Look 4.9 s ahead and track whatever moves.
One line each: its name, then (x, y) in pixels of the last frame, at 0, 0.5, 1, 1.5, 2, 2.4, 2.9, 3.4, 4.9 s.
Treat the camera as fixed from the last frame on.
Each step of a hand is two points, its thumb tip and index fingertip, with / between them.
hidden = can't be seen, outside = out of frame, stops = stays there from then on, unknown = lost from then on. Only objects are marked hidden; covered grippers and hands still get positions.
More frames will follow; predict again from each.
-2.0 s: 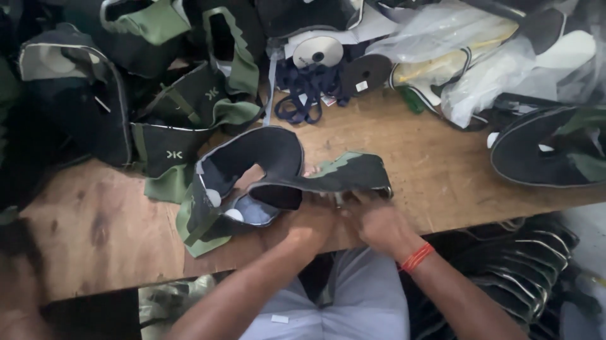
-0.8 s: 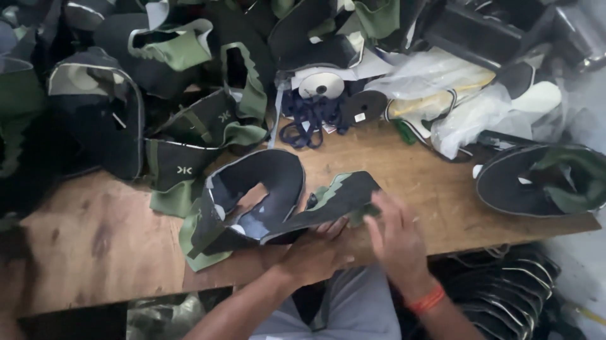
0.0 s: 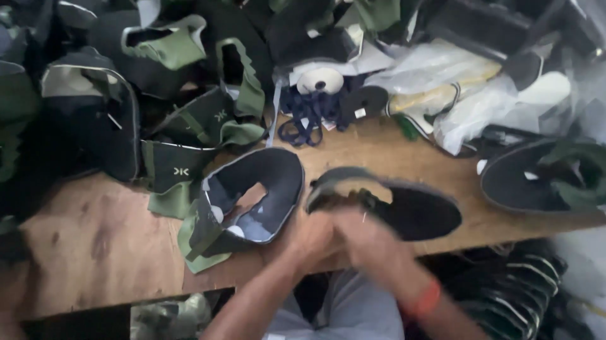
black and green shoe upper: (383, 201) (378, 214) (386, 209) (380, 213) (377, 210) (376, 218) (375, 222) (377, 219) (347, 201)
left hand: (345, 232)/(344, 213) (338, 227)/(336, 210) (341, 212)/(338, 214) (331, 238)/(331, 235) (337, 241)/(338, 234) (333, 244)/(336, 235) (328, 262)/(320, 263) (356, 264)/(341, 249) (332, 221)/(324, 226)
right hand: (347, 246)/(340, 229) (362, 223)/(352, 204) (343, 215)/(353, 200) (358, 222)/(359, 202) (367, 223)/(364, 204) (363, 219)/(362, 205) (368, 232)/(359, 214) (380, 257)/(360, 246) (350, 238)/(359, 212)

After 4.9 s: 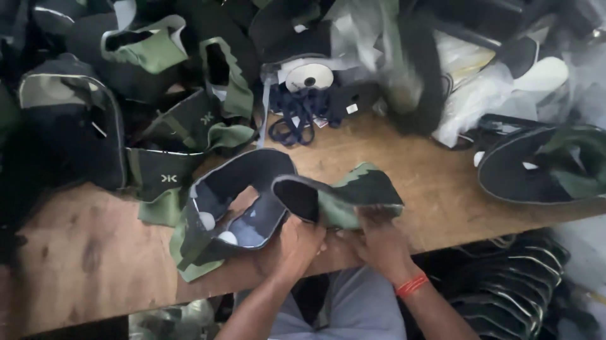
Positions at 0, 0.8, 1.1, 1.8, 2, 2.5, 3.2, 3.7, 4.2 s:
black and green shoe upper: (341, 196) (329, 204) (330, 203) (324, 201) (323, 199) (323, 213) (317, 218) stops
left hand: (326, 217)/(318, 223) (328, 222)/(328, 209) (333, 236)/(335, 221) (334, 212)/(335, 202) (332, 219)/(335, 207) (339, 244)/(340, 217) (338, 220)/(339, 195) (323, 224)/(327, 207) (324, 215)/(330, 202)
right hand: (345, 235)/(354, 207) (374, 221)/(375, 215) (373, 214)/(372, 202) (340, 229)/(350, 203) (333, 228)/(339, 199) (343, 228)/(346, 206) (354, 225)/(347, 208) (354, 222)/(348, 213) (353, 225)/(349, 213)

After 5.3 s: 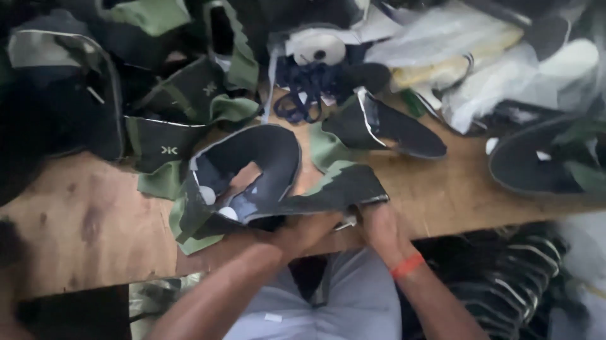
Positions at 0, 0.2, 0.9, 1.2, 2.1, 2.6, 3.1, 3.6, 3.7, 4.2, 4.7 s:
black and green shoe upper: (324, 195) (322, 207) (325, 190) (329, 198) (330, 198) (333, 199) (339, 196) (341, 210) (345, 200) (344, 192) (397, 228)
left hand: (336, 203)/(336, 195) (340, 207)/(344, 198) (336, 195)/(342, 186) (334, 204)/(341, 194) (330, 207)/(332, 182) (333, 214)/(335, 196) (341, 234)/(347, 210) (332, 269)/(351, 249) (320, 264)/(326, 243) (308, 196)/(307, 169) (374, 284)/(363, 239)
right hand: (364, 218)/(358, 203) (358, 219)/(351, 205) (366, 226)/(357, 206) (362, 226)/(361, 209) (353, 248)/(354, 207) (361, 229)/(352, 207) (347, 206)/(346, 193) (354, 228)/(359, 213) (358, 228)/(360, 217) (374, 247)/(360, 222) (416, 269)/(411, 233)

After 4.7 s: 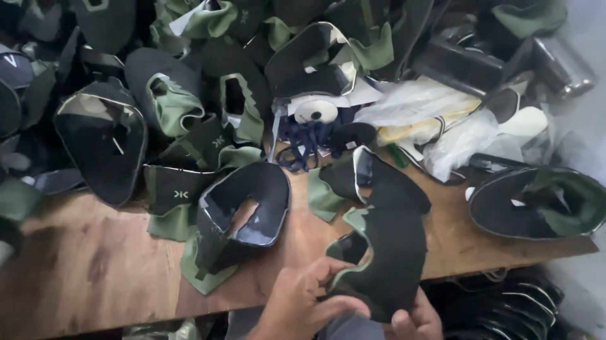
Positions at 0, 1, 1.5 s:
black and green shoe upper: (383, 263) (416, 280) (405, 281)
left hand: (366, 312)/(354, 271) (412, 334)/(384, 313) (384, 312)/(387, 279)
right hand: (405, 304)/(399, 269) (455, 286)/(449, 272) (440, 282)/(441, 270)

